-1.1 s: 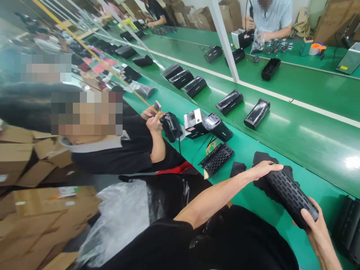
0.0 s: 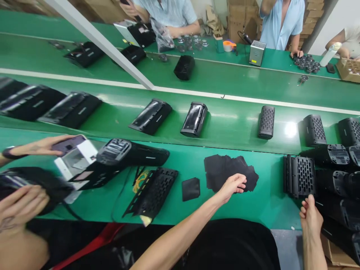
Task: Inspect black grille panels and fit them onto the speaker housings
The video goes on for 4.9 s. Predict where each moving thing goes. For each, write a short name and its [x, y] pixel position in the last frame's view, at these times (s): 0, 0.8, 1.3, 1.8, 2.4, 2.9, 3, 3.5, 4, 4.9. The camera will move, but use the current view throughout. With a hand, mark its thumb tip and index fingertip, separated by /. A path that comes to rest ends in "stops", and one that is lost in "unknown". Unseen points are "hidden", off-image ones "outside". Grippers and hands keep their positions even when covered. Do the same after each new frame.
black perforated grille panel: [303, 177] [269, 174] [251, 172] [246, 171] [250, 173] [250, 179] [251, 183] [253, 192] [250, 190] [250, 188]
black mesh fabric sheet: hidden [229, 176] [220, 184] [241, 187] [250, 175] [250, 180] [251, 184] [253, 191] [251, 189] [251, 188]
left hand: [248, 177]/[245, 180] [220, 182]/[218, 183] [209, 185]/[207, 189] [229, 171]/[232, 177] [243, 165]/[240, 159] [236, 166]/[231, 169] [235, 170]/[228, 172] [230, 187]/[227, 180] [229, 189]/[229, 179] [229, 189]/[229, 176]

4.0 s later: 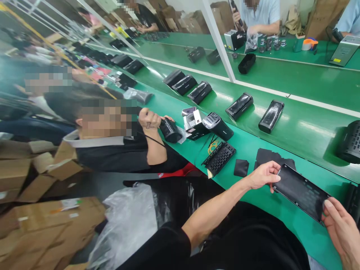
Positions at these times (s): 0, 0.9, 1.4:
left hand: [283, 181]/[279, 172] [280, 180]/[279, 169] [281, 173]/[278, 169]

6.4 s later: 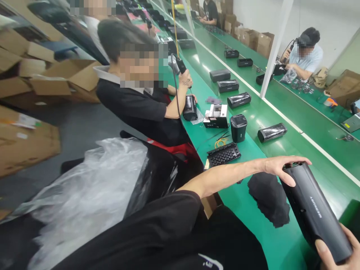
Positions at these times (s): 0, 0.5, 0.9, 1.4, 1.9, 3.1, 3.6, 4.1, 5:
black perforated grille panel: hidden hidden hidden [302, 210] [321, 175] [341, 185] stops
black speaker housing: [316, 211] [324, 205] [315, 213] [291, 213] [313, 178] [333, 187] stops
black perforated grille panel: hidden hidden hidden hidden [340, 268] [340, 268] [286, 204] [279, 197] [275, 206]
black mesh fabric sheet: hidden hidden hidden hidden hidden [269, 199] [265, 198] [267, 209] [272, 207]
left hand: [293, 187]/[312, 165] [291, 195]/[297, 173] [284, 205]/[290, 174] [283, 187]/[279, 182] [280, 177]/[276, 177] [260, 191]/[258, 190] [258, 185]/[256, 188] [266, 185]/[263, 190] [275, 189]/[276, 187]

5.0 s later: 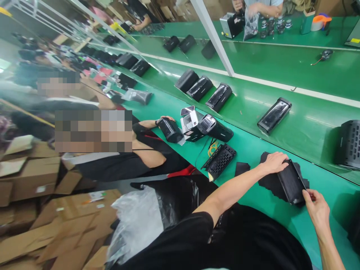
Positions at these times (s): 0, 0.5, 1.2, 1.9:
black perforated grille panel: [292, 182] [300, 196] [304, 205] [303, 207]
black mesh fabric sheet: [291, 183] [299, 195] [303, 204] [300, 204]
left hand: [288, 165]/[288, 161] [290, 183]/[282, 174] [286, 190]/[281, 180] [288, 190]/[283, 182]
right hand: [304, 189]/[306, 193] [314, 197]/[320, 190] [328, 210]/[327, 203] [317, 200]/[325, 202]

